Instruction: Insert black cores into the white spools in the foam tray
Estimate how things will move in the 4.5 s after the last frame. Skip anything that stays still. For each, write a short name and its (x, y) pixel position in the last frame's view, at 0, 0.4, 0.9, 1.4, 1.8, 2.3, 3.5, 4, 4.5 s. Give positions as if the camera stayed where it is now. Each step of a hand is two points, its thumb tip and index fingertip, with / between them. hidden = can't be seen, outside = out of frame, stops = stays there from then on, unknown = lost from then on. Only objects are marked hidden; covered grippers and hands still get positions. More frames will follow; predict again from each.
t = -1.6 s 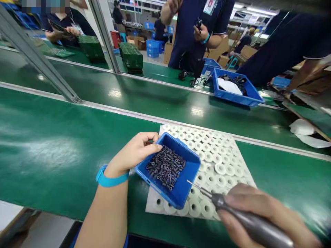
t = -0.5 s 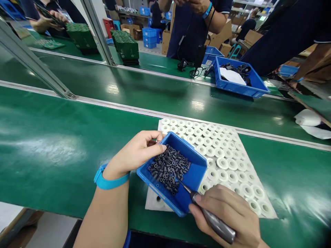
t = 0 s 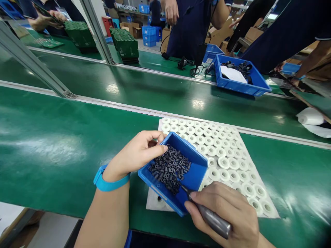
small blue bin of black cores: (174, 172) (175, 174) (152, 147) (149, 144) (142, 133) (135, 128) (123, 141) stops
gray-handled screwdriver: (204, 210) (199, 204) (227, 212) (197, 168) hidden hidden hidden hidden hidden
small black core: hidden (173, 170) (199, 175) hidden hidden hidden hidden hidden hidden
left hand: (169, 147)/(155, 150) (171, 148)/(157, 151) (145, 129)/(135, 135) (142, 127)/(132, 132) (130, 121)/(121, 127) (124, 118)/(114, 125) (172, 146)/(172, 135) (199, 159)/(201, 166) (199, 162)/(201, 161)
right hand: (190, 200)/(191, 199) (190, 202)/(189, 195) (220, 212)/(220, 205) (179, 172)/(189, 170) (181, 156)/(192, 173) (180, 164)/(192, 180) (167, 159)/(173, 172) (157, 166)/(152, 156) unknown

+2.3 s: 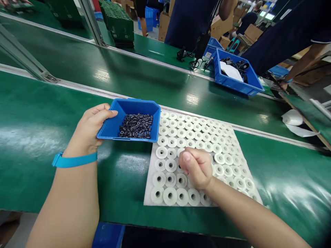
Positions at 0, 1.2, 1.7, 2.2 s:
small blue bin of black cores: (131, 121) (118, 135) stops
left hand: (119, 110)/(107, 116) (177, 143)/(175, 130) (201, 156)/(202, 164) (201, 159)/(202, 158)
right hand: (182, 161)/(193, 177) (167, 155)/(173, 169) (154, 162)/(149, 151) unknown

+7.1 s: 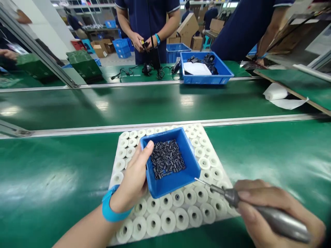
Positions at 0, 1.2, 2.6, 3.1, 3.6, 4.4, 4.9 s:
small blue bin of black cores: (169, 161) (178, 174) hidden hidden (151, 165) (135, 130) (112, 163)
gray-handled screwdriver: (253, 209) (207, 204) (241, 181) (228, 156) (220, 153) hidden hidden
foam tray of white spools: (170, 180) (170, 180) (170, 180) (170, 180) (170, 180) (165, 197) (156, 193)
left hand: (153, 139)/(154, 136) (166, 152)/(166, 142) unknown
right hand: (231, 198)/(237, 197) (191, 190)/(194, 190) (228, 179)/(230, 174) (216, 145)/(221, 162) (208, 147)/(211, 160) (212, 223)/(205, 243) (196, 234)/outside

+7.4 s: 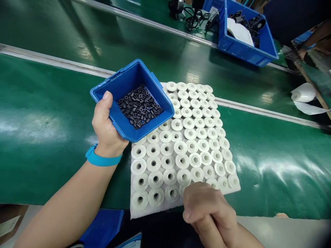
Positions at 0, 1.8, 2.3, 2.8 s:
small blue bin of black cores: (133, 101) hidden (160, 139) (160, 139)
foam tray of white spools: (182, 146) (229, 149) stops

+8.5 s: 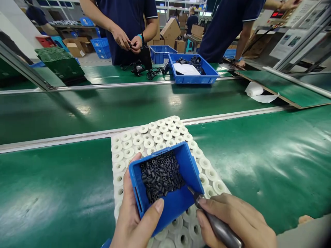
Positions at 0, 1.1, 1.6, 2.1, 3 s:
small blue bin of black cores: (165, 185) (143, 166) (135, 162) (144, 166) (166, 181)
gray-handled screwdriver: (213, 219) hidden hidden hidden (225, 239)
left hand: (160, 187)/(133, 160) (139, 175)/(122, 151) (128, 172)/(116, 149) (132, 174)/(120, 150) (156, 188)/(137, 155)

